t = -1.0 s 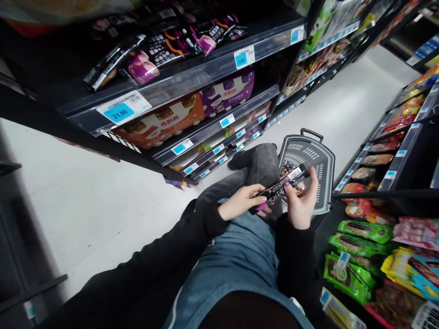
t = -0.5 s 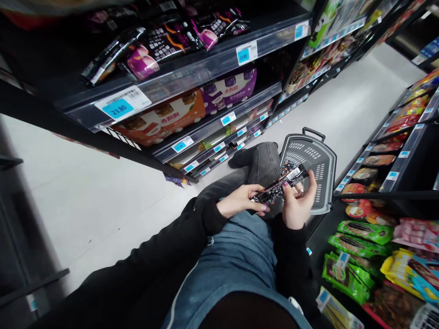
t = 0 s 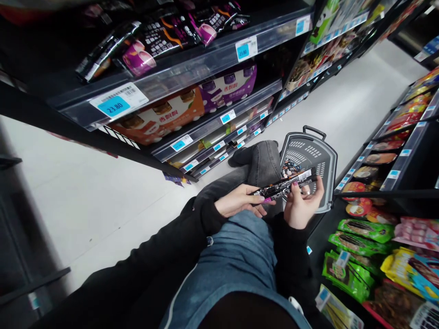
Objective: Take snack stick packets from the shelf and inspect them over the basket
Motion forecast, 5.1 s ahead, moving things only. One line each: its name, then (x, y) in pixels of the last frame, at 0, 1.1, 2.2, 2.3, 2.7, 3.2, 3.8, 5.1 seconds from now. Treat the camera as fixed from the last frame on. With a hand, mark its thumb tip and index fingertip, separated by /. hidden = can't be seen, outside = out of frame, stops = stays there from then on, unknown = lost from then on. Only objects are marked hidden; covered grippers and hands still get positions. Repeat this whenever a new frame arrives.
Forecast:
black and purple snack stick packets: (285, 185) (284, 178) (296, 191) (296, 190) (294, 186) (286, 192) (282, 196) hidden
left hand: (268, 201)/(272, 199) (270, 196)/(264, 194) (275, 206)/(270, 204) (275, 204)/(269, 203) (268, 196)/(265, 196) (255, 185)/(257, 170) (253, 177)/(252, 174) (135, 37)/(141, 32)
right hand: (294, 183)/(318, 177) (273, 187)/(294, 177) (329, 181)/(325, 188) (328, 181)/(324, 188) (331, 184)/(326, 188) (311, 210)/(316, 211) (300, 208)/(300, 204) unknown

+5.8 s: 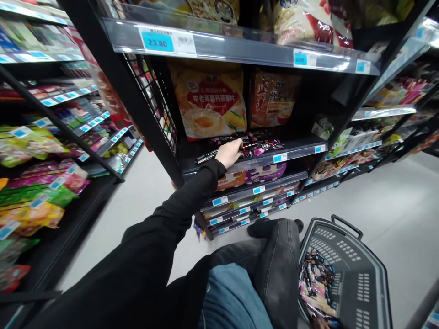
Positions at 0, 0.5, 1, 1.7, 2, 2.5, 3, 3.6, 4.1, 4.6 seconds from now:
black and purple snack stick packets: (241, 145) (276, 214) (295, 233) (291, 237) (288, 237) (287, 255) (293, 262) (290, 266) (299, 258) (299, 261)
left hand: (242, 153)/(242, 146) (274, 223)/(276, 226) (270, 226)/(269, 195) (275, 235)/(273, 220) (273, 230)/(269, 219) (277, 267)/(283, 251) (282, 285)/(284, 290) (271, 266)/(277, 305) (281, 281)/(280, 271) (283, 297)/(278, 281)

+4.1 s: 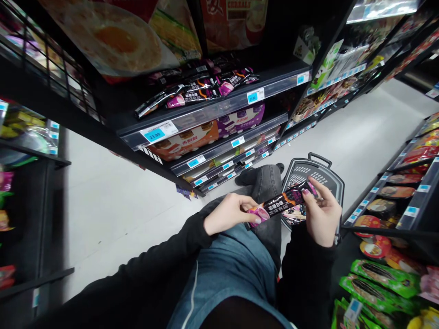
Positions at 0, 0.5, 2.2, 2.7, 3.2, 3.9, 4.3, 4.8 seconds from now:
black and purple snack stick packets: (280, 204) (280, 206) (295, 233) (290, 232) hidden hidden hidden hidden
black and purple snack stick packets: (157, 101) (157, 101) (157, 101) (146, 99) (223, 128) (284, 200) (283, 201) (280, 201)
left hand: (263, 223)/(262, 214) (266, 235)/(261, 222) (163, 111)/(149, 98) (160, 103)/(152, 94) (216, 144)/(207, 125) (278, 209)/(284, 196) (272, 206)/(278, 199) (277, 202)/(276, 200)
right hand: (302, 190)/(309, 179) (301, 190)/(306, 181) (301, 229)/(297, 236) unknown

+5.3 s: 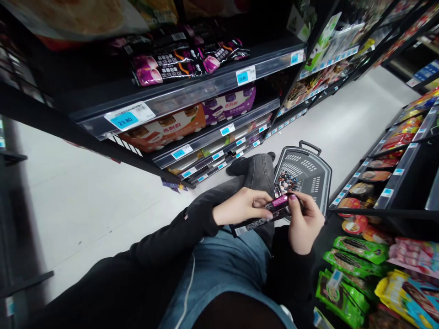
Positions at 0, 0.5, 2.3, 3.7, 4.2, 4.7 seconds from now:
black and purple snack stick packets: (264, 215) (278, 215) (315, 116) (298, 75) (295, 74) (251, 77)
left hand: (274, 220)/(273, 209) (256, 228)/(262, 224) (304, 146)/(300, 150) (296, 117)/(284, 119) (296, 116)/(280, 117) (245, 93)/(271, 114)
right hand: (291, 196)/(288, 194) (312, 192)/(311, 191) unknown

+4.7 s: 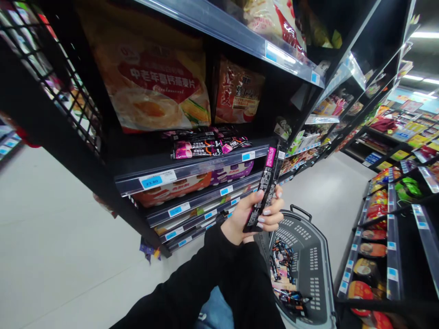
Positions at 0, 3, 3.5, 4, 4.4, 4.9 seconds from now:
black and purple snack stick packets: (268, 183) (267, 178) (274, 186) (280, 186) (285, 185) (291, 183)
left hand: (266, 192)/(276, 198) (273, 183)/(269, 184) (280, 189)/(273, 194) (286, 204)/(282, 206) (290, 208)/(288, 209) (291, 214)/(284, 220)

